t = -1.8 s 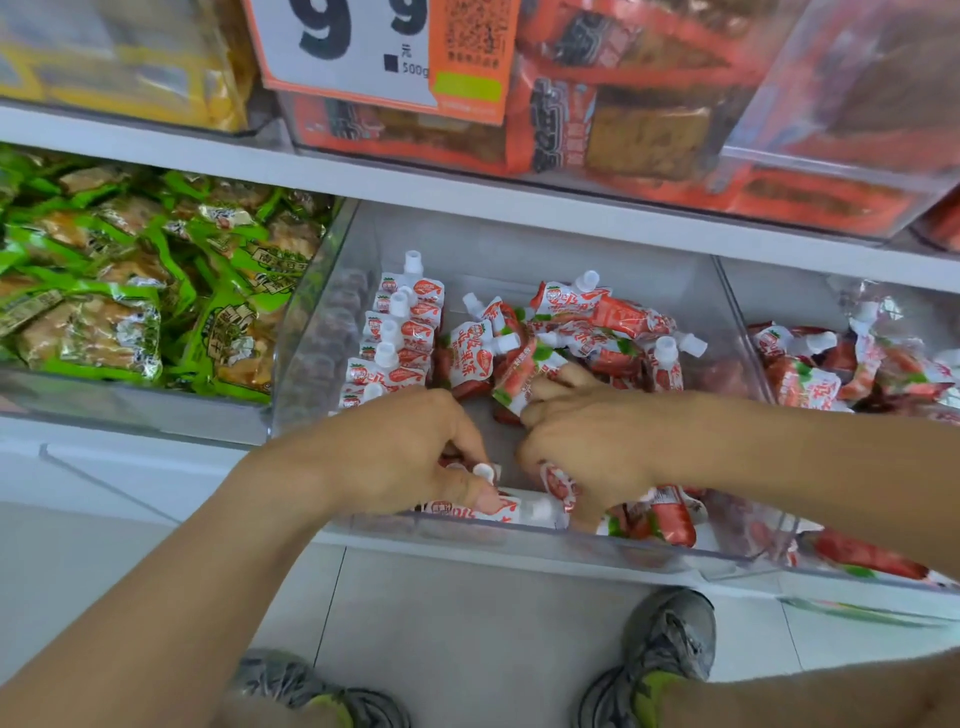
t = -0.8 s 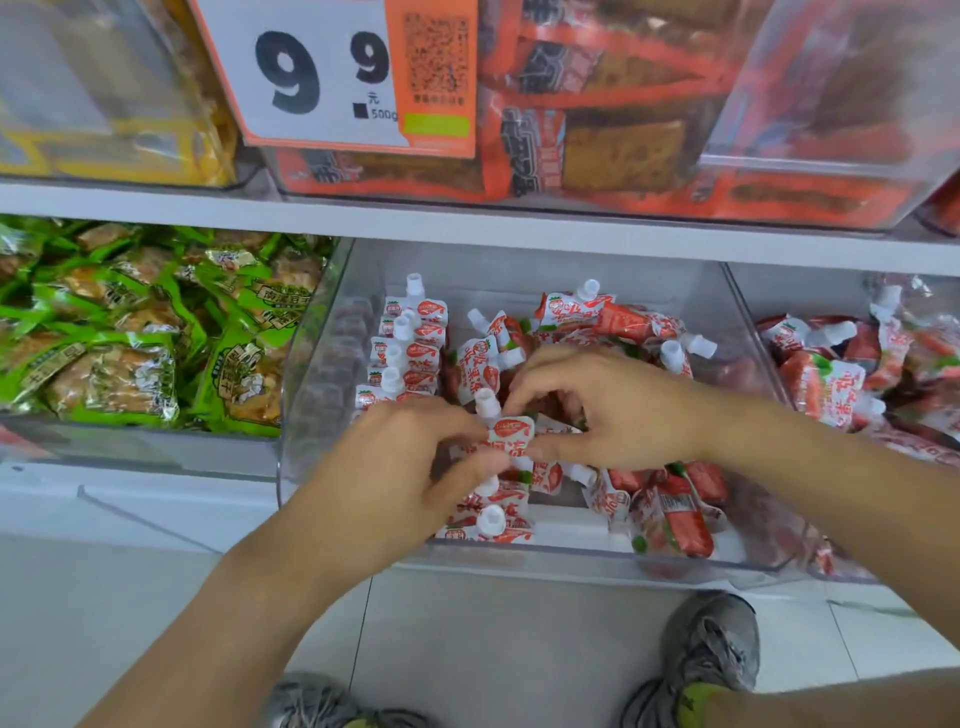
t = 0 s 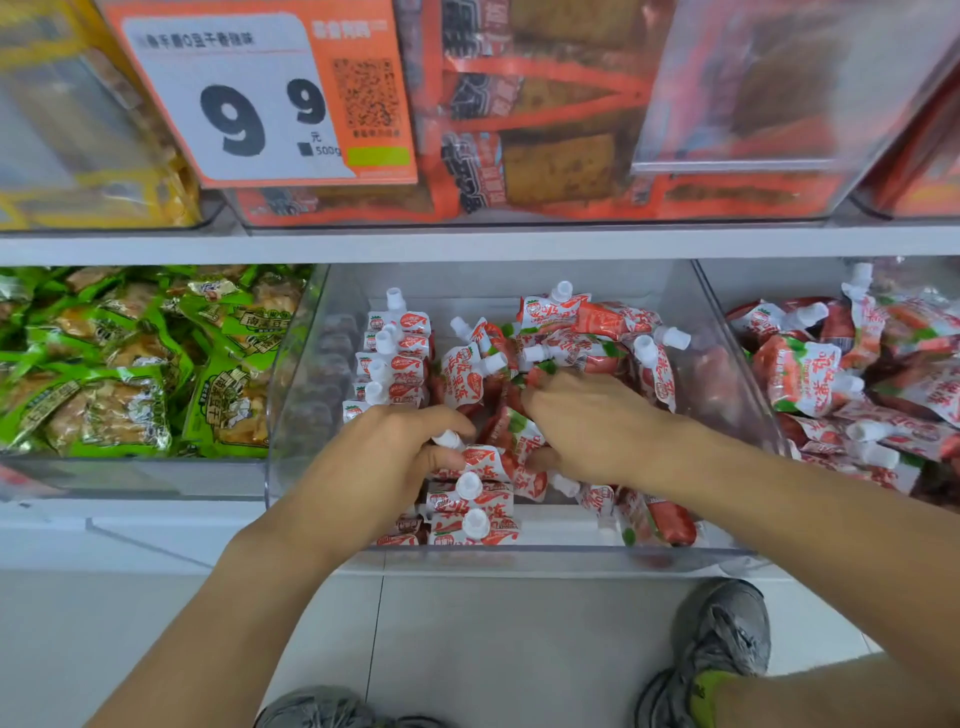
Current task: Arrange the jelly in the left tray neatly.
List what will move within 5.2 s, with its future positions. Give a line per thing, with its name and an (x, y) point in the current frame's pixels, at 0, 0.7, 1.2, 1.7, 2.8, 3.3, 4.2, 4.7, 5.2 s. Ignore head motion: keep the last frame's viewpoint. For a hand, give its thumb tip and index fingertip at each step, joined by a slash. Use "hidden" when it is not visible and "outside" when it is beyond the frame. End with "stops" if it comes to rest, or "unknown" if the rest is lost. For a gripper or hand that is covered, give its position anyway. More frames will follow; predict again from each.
red and white jelly pouch: (474, 461) (494, 465) (463, 465) stops
red and white jelly pouch: (516, 431) (492, 402) (464, 427) (452, 431) (457, 438) (453, 444) (479, 444) stops
red and white jelly pouch: (461, 377) (461, 377) (461, 377) (461, 377) (461, 377) (461, 377) (471, 379) (467, 409) (471, 419)
red and white jelly pouch: (490, 342) (490, 342) (490, 342) (490, 342) (490, 342) (490, 342) (490, 342) (490, 342) (467, 353)
left hand: (454, 447)/(472, 433) (511, 460)/(501, 443) (442, 566)/(420, 481) (413, 577)/(396, 499) (434, 592)/(410, 489) (476, 504)/(447, 416) (488, 489)/(490, 431) (490, 458)/(475, 375) (506, 456)/(470, 357)
right hand: (526, 453)/(540, 421) (493, 424)/(496, 385) (490, 468)/(463, 405) (478, 479)/(463, 426) (500, 495)/(438, 423) (469, 513)/(435, 419) (494, 368)/(485, 343) (485, 409)/(468, 411) (464, 355)/(463, 314)

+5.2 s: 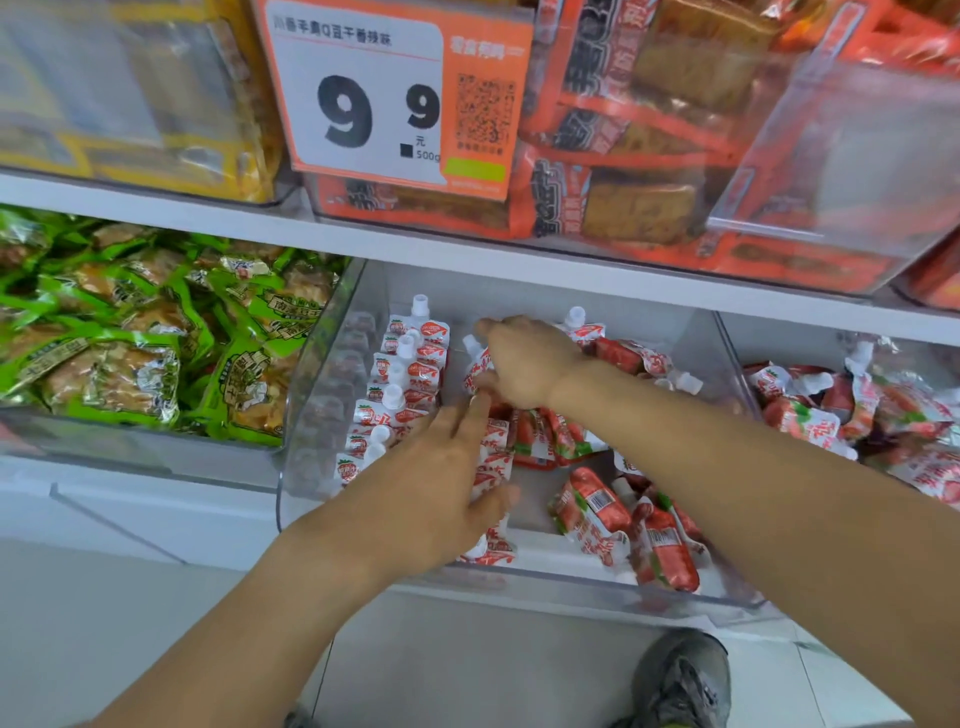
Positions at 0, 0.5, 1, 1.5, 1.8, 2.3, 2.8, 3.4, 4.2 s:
red and white jelly pouch: (482, 371) (471, 384) (470, 389) (465, 404) (486, 407) (490, 409) (491, 409) (493, 402) hidden
red and white jelly pouch: (582, 333) (582, 333) (582, 333) (582, 333) (582, 333) (548, 354) (487, 358) (473, 362) (494, 383)
left hand: (522, 480)/(496, 375) (512, 488)/(495, 391) (512, 489)/(487, 397) (511, 487)/(490, 382) (501, 411)/(489, 361) (500, 417)/(486, 388) (494, 414)/(489, 379) (499, 411)/(508, 350) (509, 409)/(512, 351)
right hand: (480, 372)/(483, 332) (485, 401)/(485, 372) (476, 392)/(474, 366) (481, 405)/(469, 397) (518, 388)/(468, 386) (569, 331)/(553, 311) (494, 366)/(492, 346) (472, 370)/(466, 364) (568, 425)/(546, 364)

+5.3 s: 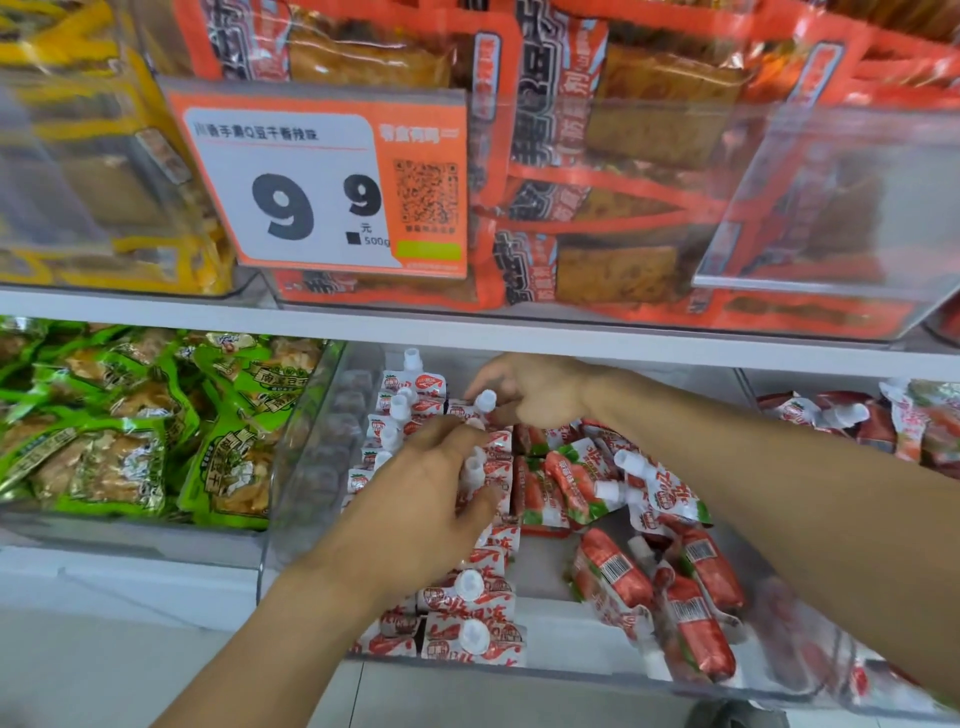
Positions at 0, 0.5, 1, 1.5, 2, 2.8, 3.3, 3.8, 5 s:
red and white jelly pouch: (475, 413) (492, 419) (494, 421) (481, 416) stops
red and white jelly pouch: (540, 437) (540, 437) (534, 429) (479, 389) (474, 393) (474, 396) (479, 390) stops
red and white jelly pouch: (610, 575) (610, 575) (610, 575) (610, 575) (610, 575) (610, 575) (610, 575) (629, 584) (641, 553)
left hand: (502, 477)/(501, 421) (514, 468)/(500, 383) (511, 466)/(495, 387) (512, 469)/(500, 391) (511, 541)/(476, 427) (523, 622)/(483, 464) (509, 543)/(495, 493) (607, 618)/(655, 549) (624, 603)/(622, 502)
right hand: (488, 415)/(465, 402) (552, 386)/(538, 407) (545, 435)/(563, 396) (494, 393)/(492, 398) (492, 381)/(474, 375) (479, 391)/(473, 407) (516, 388)/(517, 370) (654, 647)/(657, 554) (667, 552)/(681, 533)

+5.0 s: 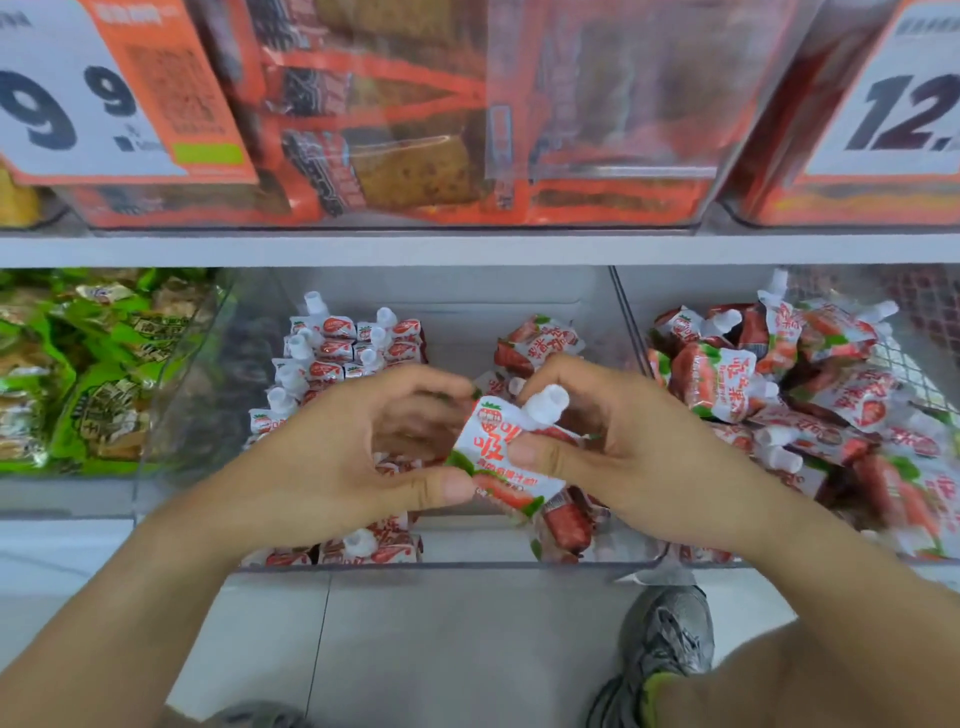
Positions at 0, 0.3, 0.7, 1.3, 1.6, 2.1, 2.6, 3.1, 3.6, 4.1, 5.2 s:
red and white jelly pouch: (506, 455) (481, 549) (474, 545) (463, 549) (456, 548) stops
red and white jelly pouch: hidden hidden hidden (528, 487) (519, 495) (441, 512) (449, 513) stops
red and white jelly pouch: (556, 402) (556, 402) (556, 402) (556, 402) (556, 402) (556, 402) (550, 405) (545, 407) (533, 420) (487, 453) (439, 478)
red and white jelly pouch: hidden (487, 390) (487, 390) (487, 390) (487, 390) (487, 390) (487, 390) (487, 390) (492, 393) (466, 378) (476, 406)
left hand: (470, 492)/(481, 409) (482, 548)/(485, 513) (483, 562)/(491, 523) (464, 542)/(453, 550) (467, 553)/(455, 547) (448, 545)/(447, 497) (467, 577)/(456, 499) (484, 416)/(474, 382) (499, 427)/(495, 368) (443, 390)/(443, 364) (450, 412)/(447, 397)
right hand: (511, 446)/(529, 429) (471, 519)/(479, 535) (500, 544)/(489, 493) (528, 511)/(492, 466) (525, 468)/(493, 441) (469, 504)/(439, 498) (500, 376)/(480, 356) (547, 419)/(524, 388) (566, 410)/(551, 405) (513, 443)/(482, 431) (466, 487)/(415, 456)

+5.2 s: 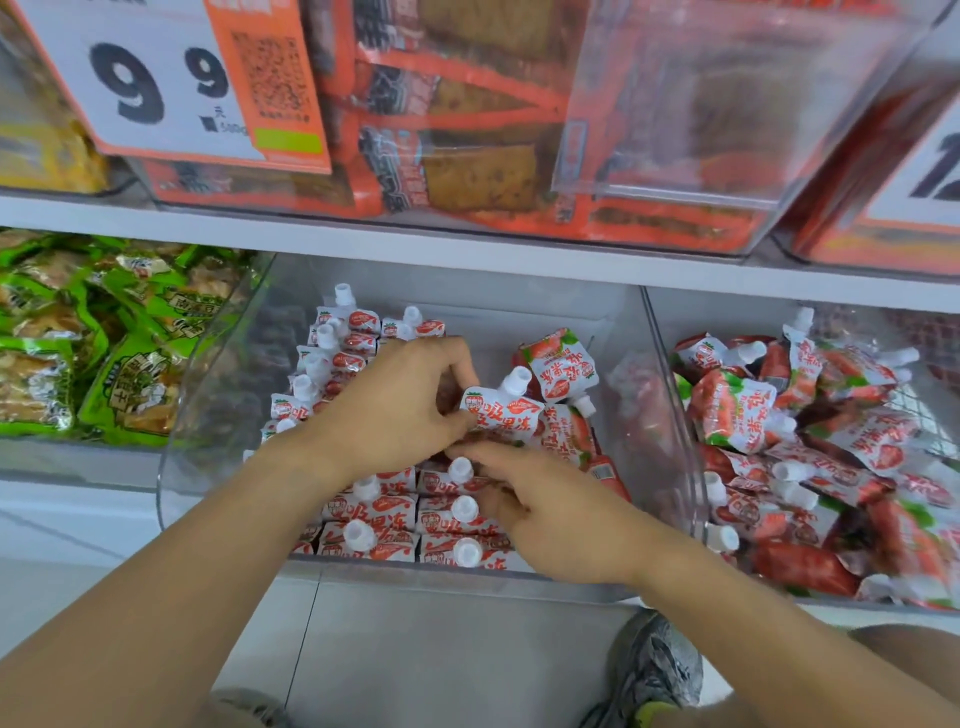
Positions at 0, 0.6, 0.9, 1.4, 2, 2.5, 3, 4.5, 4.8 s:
red and white jelly pouch: (501, 411) (491, 465) (487, 463) (480, 454) (470, 456) stops
red and white jelly pouch: hidden (479, 411) (466, 407) (470, 366) (477, 396) (461, 427) (461, 431) (469, 429) (474, 427)
red and white jelly pouch: hidden hidden hidden hidden hidden hidden (526, 426) (486, 400) (474, 398)
left hand: (474, 414)/(474, 399) (458, 487)/(510, 454) (464, 493)/(494, 456) (491, 470)/(459, 468) (438, 497)/(436, 481) (435, 522)/(440, 453) (494, 469)/(481, 367) (474, 431)/(470, 388) (475, 399)/(476, 368)
right hand: (484, 490)/(436, 455) (545, 429)/(525, 423) (460, 417)/(481, 399) (467, 396)/(495, 360) (483, 384)/(498, 385) (459, 423)/(478, 430) (540, 434)/(485, 436) (498, 403)/(448, 392) (489, 402)/(488, 406)

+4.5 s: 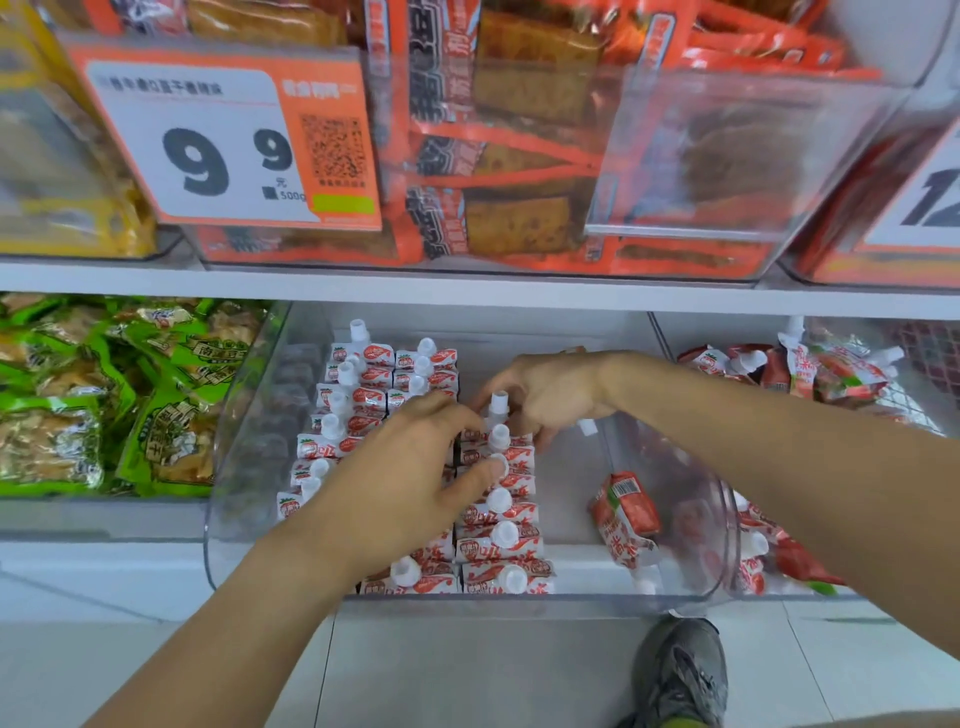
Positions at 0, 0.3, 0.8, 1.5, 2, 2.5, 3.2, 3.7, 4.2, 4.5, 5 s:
red and white jelly pouch: (563, 367) (563, 367) (563, 367) (545, 395) (495, 372) (502, 383) (499, 392) (500, 399) stops
red and white jelly pouch: (576, 463) (576, 463) (576, 463) (576, 463) (576, 463) (576, 463) (576, 463) (576, 463) (571, 408) (537, 345) (487, 375)
left hand: (507, 458)/(496, 416) (503, 427)/(499, 396) (505, 418)/(509, 398) (506, 429)/(515, 413) (503, 431)/(521, 422) (487, 476)/(509, 441) (501, 412)/(500, 368) (479, 403)/(513, 382) (480, 405)/(512, 377) (495, 417)/(524, 383) (483, 441)/(480, 391)
right hand: (518, 427)/(467, 419) (508, 426)/(509, 431) (546, 453)/(501, 445) (563, 422)/(539, 361) (501, 372)/(521, 365) (497, 399)/(494, 376) (511, 408)/(485, 406) (569, 384)/(517, 380) (593, 416)/(593, 399) (527, 367)/(540, 353) (502, 377)/(484, 365)

